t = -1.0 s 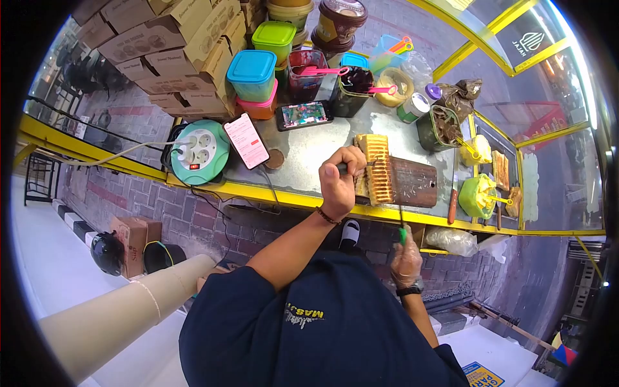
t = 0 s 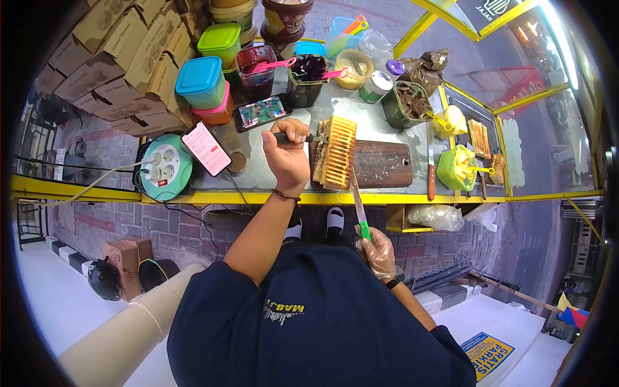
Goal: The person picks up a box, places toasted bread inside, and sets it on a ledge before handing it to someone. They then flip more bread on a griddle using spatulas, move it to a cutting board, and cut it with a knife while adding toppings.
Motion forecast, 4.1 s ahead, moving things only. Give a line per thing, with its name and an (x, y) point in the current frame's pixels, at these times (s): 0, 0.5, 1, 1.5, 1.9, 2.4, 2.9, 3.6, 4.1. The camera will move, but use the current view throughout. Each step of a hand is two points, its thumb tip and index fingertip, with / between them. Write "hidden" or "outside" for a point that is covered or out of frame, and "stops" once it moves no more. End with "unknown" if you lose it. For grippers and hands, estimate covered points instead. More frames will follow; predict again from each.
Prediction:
ridged toasted bread loaf: (337, 152) (344, 153) (337, 149) (336, 150) (358, 160) (387, 161) (390, 160) (387, 158) (378, 157)
green-handled knife: (359, 205) (372, 220) (367, 211) (368, 179) (382, 200) (407, 205) (405, 200) (403, 181) (404, 182)
black-handled spatula: (304, 138) (302, 158) (300, 149) (311, 114) (346, 122) (323, 121) (346, 142) (356, 170) (347, 152)
left hand: (258, 131)/(290, 139) (249, 155)/(281, 162) (251, 141)/(282, 150) (296, 89)/(301, 107) (336, 95)/(336, 114) (320, 109)/(325, 122) (327, 131)/(327, 144) (337, 150)/(337, 169) (325, 133)/(327, 150)
right hand: (362, 239)/(359, 229) (392, 255)/(386, 249) (394, 249)/(389, 243) (381, 211)/(375, 211) (388, 236)/(384, 233) (414, 243)/(411, 242) (410, 228)/(408, 222) (409, 211)/(407, 209) (411, 212)/(407, 208)

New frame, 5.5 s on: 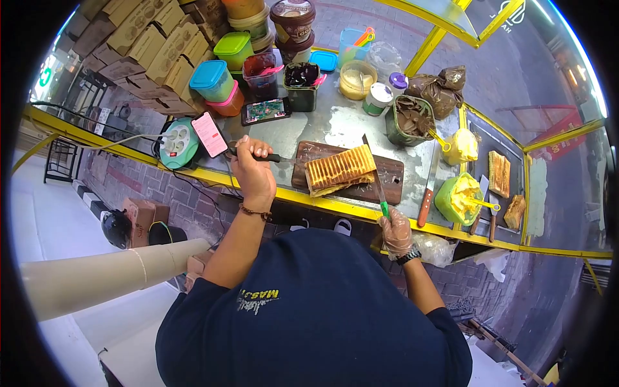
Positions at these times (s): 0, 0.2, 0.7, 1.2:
ridged toasted bread loaf: (339, 168) (339, 168) (351, 162) (351, 165)
green-handled knife: (377, 180) (379, 179) (386, 187) (385, 192)
black-handled spatula: (272, 158) (265, 165) (298, 147) (295, 152)
left hand: (243, 137)/(248, 152) (238, 150)/(243, 163) (280, 130)/(283, 143) (277, 130)/(278, 144)
right hand: (385, 219)/(385, 207) (387, 219)/(388, 208) (387, 226)/(392, 217) (384, 231)/(384, 225)

